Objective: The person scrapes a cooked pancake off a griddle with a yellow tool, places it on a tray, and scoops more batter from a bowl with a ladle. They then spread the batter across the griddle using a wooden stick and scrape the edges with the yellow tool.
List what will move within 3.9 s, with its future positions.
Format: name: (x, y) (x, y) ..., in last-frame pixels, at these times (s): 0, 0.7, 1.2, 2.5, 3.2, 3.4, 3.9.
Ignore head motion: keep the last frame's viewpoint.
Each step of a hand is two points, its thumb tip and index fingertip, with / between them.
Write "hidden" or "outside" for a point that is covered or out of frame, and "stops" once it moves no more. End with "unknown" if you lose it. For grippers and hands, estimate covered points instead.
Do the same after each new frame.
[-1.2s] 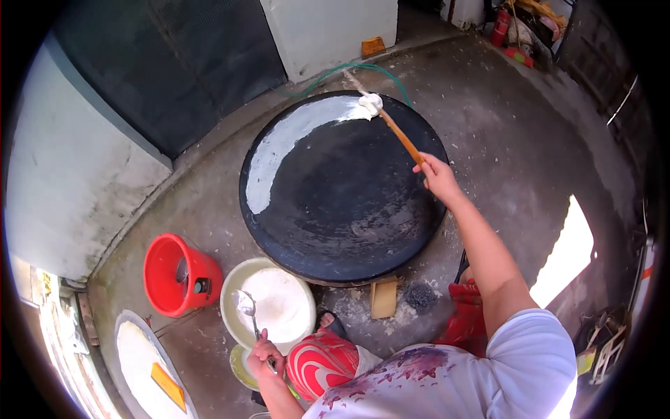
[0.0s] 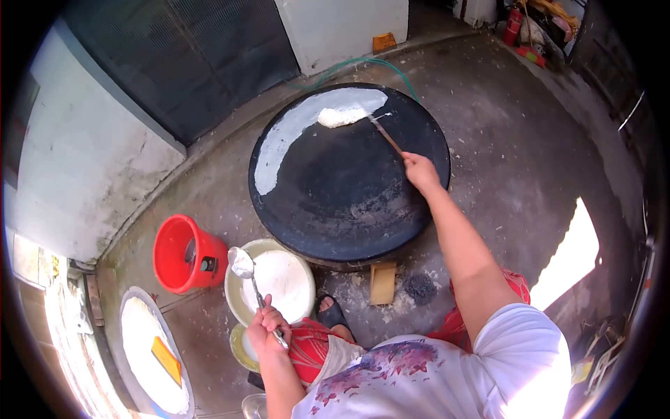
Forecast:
wooden spreading stick: (385, 135) (359, 149) (336, 173) (330, 248) (292, 255) (273, 239) (305, 251)
metal ladle: (256, 291) (253, 292) (252, 294) hidden (233, 313) stops
right hand: (406, 161)/(403, 154) (382, 169)/(379, 162) (372, 184)/(365, 178) (383, 284)/(378, 265) (304, 293)/(304, 261) (286, 271)/(280, 241) (311, 289)/(313, 258)

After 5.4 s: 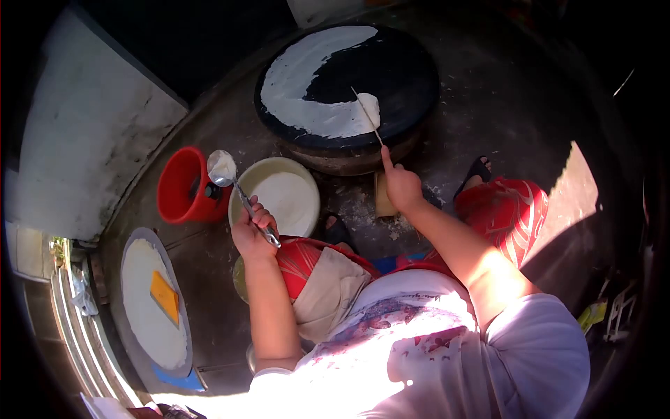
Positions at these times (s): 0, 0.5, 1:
wooden spreading stick: (375, 129) (377, 129) (391, 132)
metal ladle: (243, 197) (251, 187) (256, 185)
left hand: (244, 207)/(253, 196) (250, 198)/(262, 188) (253, 195)/(266, 182)
right hand: (393, 180)/(388, 148) (399, 172)/(398, 148) (429, 162)/(418, 143)

